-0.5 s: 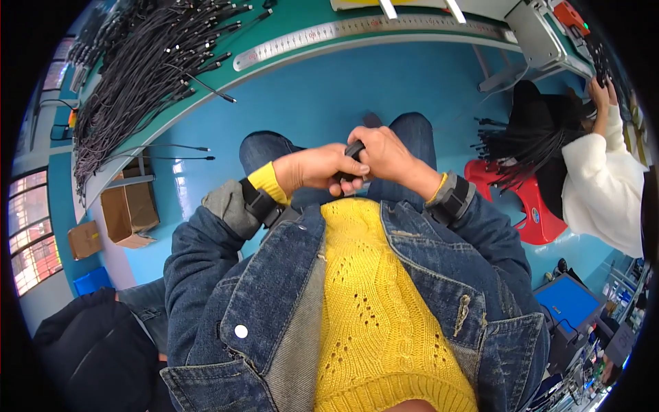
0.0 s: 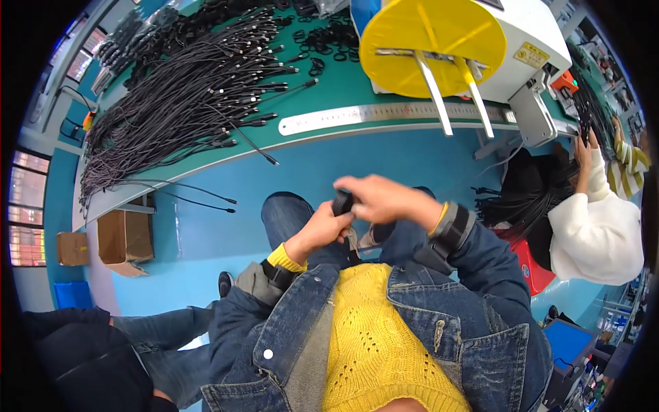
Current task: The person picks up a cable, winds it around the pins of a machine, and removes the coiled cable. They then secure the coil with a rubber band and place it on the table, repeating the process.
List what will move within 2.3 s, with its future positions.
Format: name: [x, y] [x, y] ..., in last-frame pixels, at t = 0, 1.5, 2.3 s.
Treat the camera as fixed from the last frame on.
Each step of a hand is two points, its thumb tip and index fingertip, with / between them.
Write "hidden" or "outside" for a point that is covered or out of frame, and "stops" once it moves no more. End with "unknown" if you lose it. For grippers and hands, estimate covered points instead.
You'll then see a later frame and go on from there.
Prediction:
coiled black cable: [342, 203] [312, 48] [309, 57]
left hand: [356, 221]/[353, 222] [312, 56]/[305, 48] [314, 68]/[312, 60]
right hand: [354, 199]/[342, 189] [335, 67]/[335, 72] [338, 64]/[337, 66]

